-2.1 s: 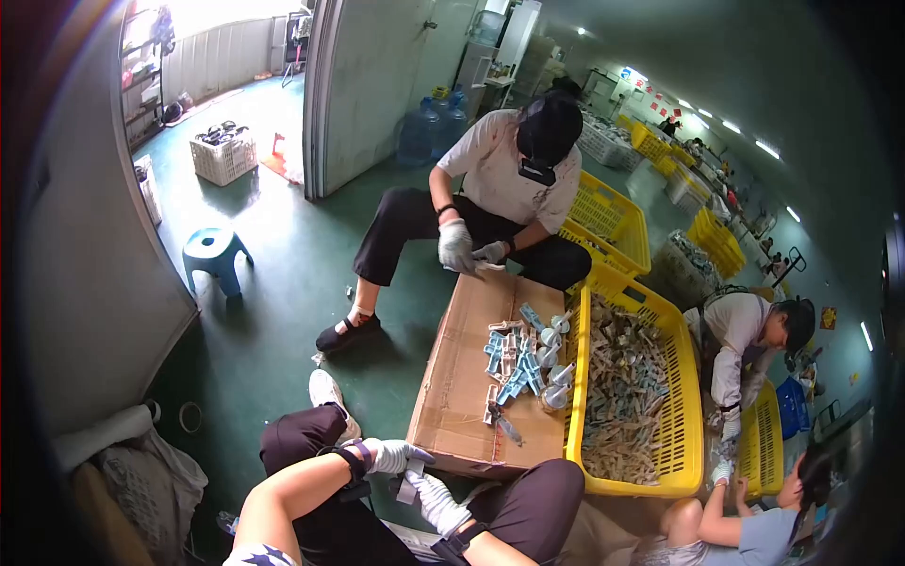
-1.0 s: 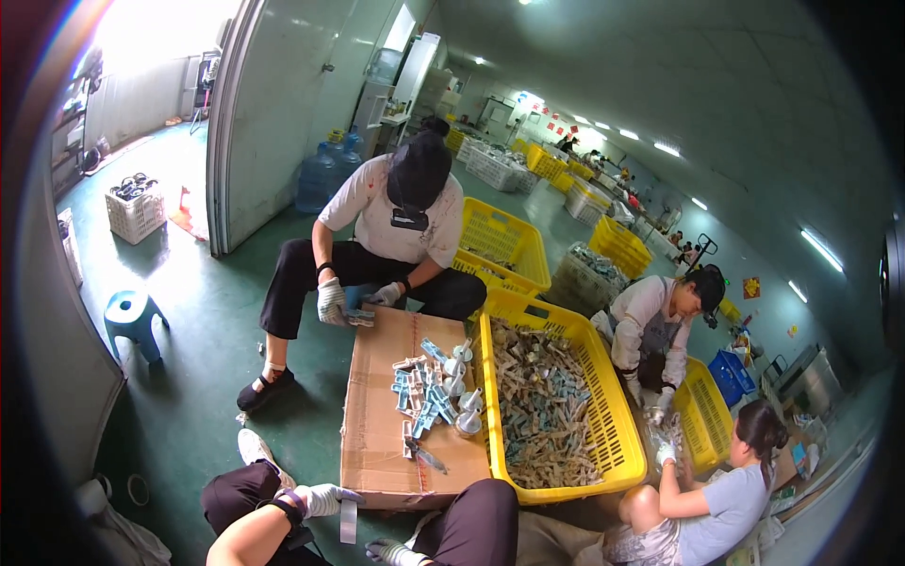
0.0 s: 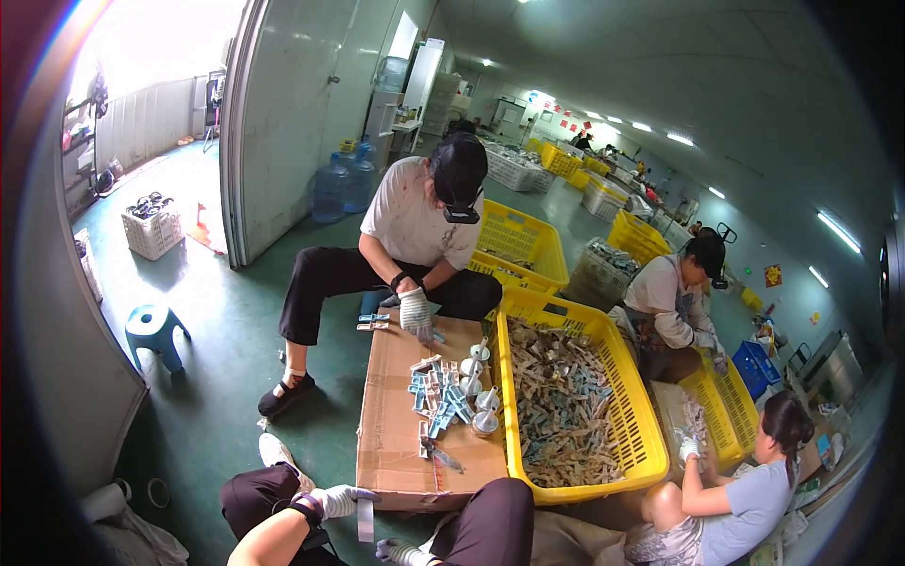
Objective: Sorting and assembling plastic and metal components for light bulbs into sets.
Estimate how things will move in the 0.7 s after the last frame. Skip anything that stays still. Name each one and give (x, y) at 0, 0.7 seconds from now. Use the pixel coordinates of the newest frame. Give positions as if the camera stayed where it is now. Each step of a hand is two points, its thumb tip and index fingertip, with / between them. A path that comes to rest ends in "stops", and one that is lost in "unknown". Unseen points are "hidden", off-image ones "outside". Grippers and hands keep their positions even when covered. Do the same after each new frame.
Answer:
right hand: (384, 544)/(379, 550) (458, 550)/(454, 553)

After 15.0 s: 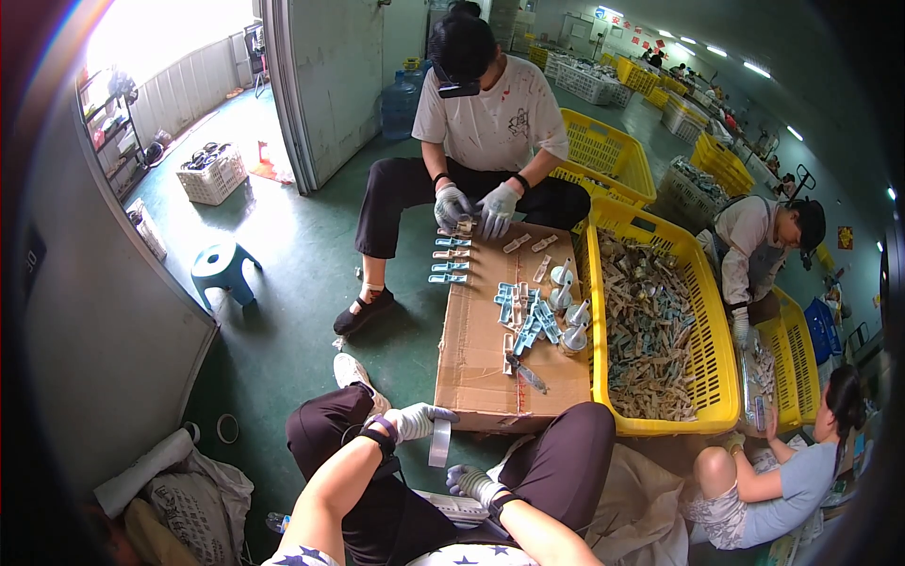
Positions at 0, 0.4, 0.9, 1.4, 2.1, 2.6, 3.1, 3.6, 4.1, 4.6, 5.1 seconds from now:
right hand: (449, 473)/(446, 474) (449, 474)/(448, 476) (453, 459)/(451, 446) (427, 457)/(422, 451) (441, 451)/(435, 448) (439, 453)/(432, 448) (441, 454)/(435, 452) (440, 459)/(434, 456) stops

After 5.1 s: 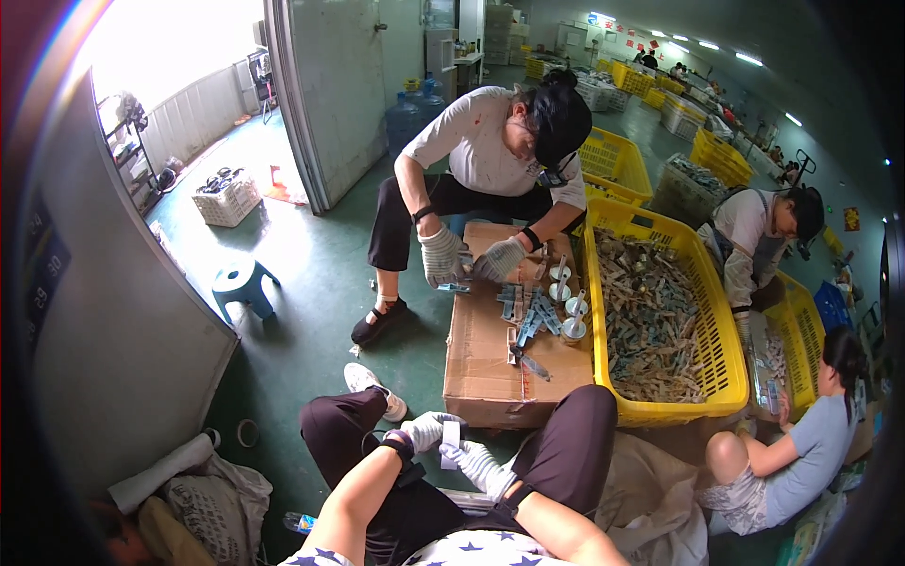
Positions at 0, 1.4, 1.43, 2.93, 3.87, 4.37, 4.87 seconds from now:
small grey utility knife: (536, 366) (516, 365) (516, 366) (503, 366) (511, 384) (510, 404) (492, 420)
right hand: (446, 449)/(440, 448) (524, 379)/(526, 371) (523, 380)/(525, 373) (505, 383)/(508, 381) (509, 397)/(504, 389) (505, 429)/(506, 419) (494, 444)/(480, 438)

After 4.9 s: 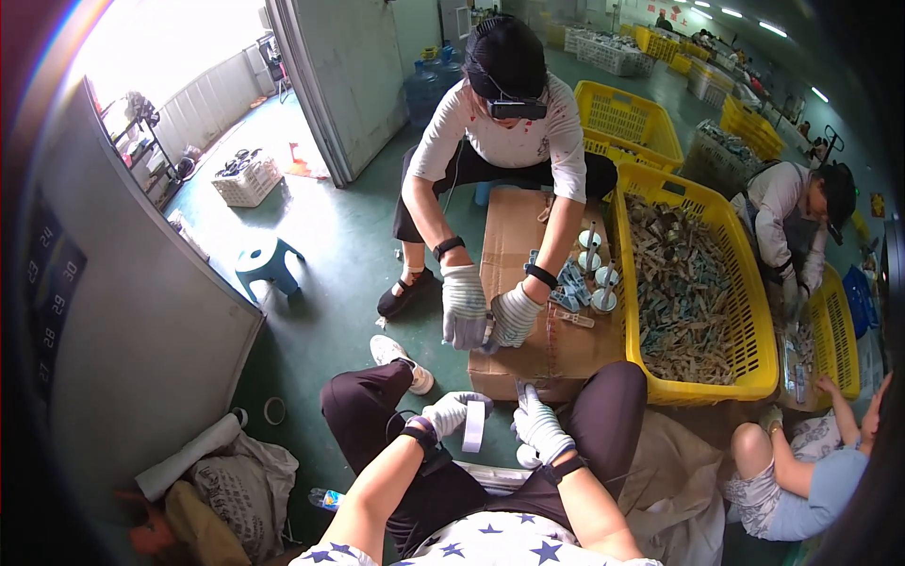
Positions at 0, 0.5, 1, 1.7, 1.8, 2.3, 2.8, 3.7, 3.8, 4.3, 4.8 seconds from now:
roll of clear tape: (474, 426) (480, 419) (478, 420) (493, 420) (493, 420) (491, 431) (488, 425) (496, 336) (499, 331) (524, 338) (527, 331)
small grey utility knife: (525, 395) (531, 397) (508, 377) (498, 375) (498, 375) (496, 373) (526, 358) (583, 327) stops
left hand: (486, 410)/(491, 406) (492, 401)/(496, 394) (488, 405)/(491, 398) (490, 409)/(503, 396) (492, 409)/(503, 396) (490, 419)/(508, 413) (490, 419)/(506, 408) (503, 306)/(499, 281) (507, 309)/(493, 272) (500, 225)/(475, 216) (500, 227)/(488, 225)
right hand: (525, 419)/(512, 412) (536, 434)/(539, 431) (521, 387)/(522, 387) (506, 382)/(505, 375) (505, 380)/(505, 374) (507, 374)/(505, 366) (540, 361)/(537, 352) (495, 353)/(480, 348) (500, 345)/(487, 341) (521, 371)/(507, 362) (522, 362)/(506, 336)

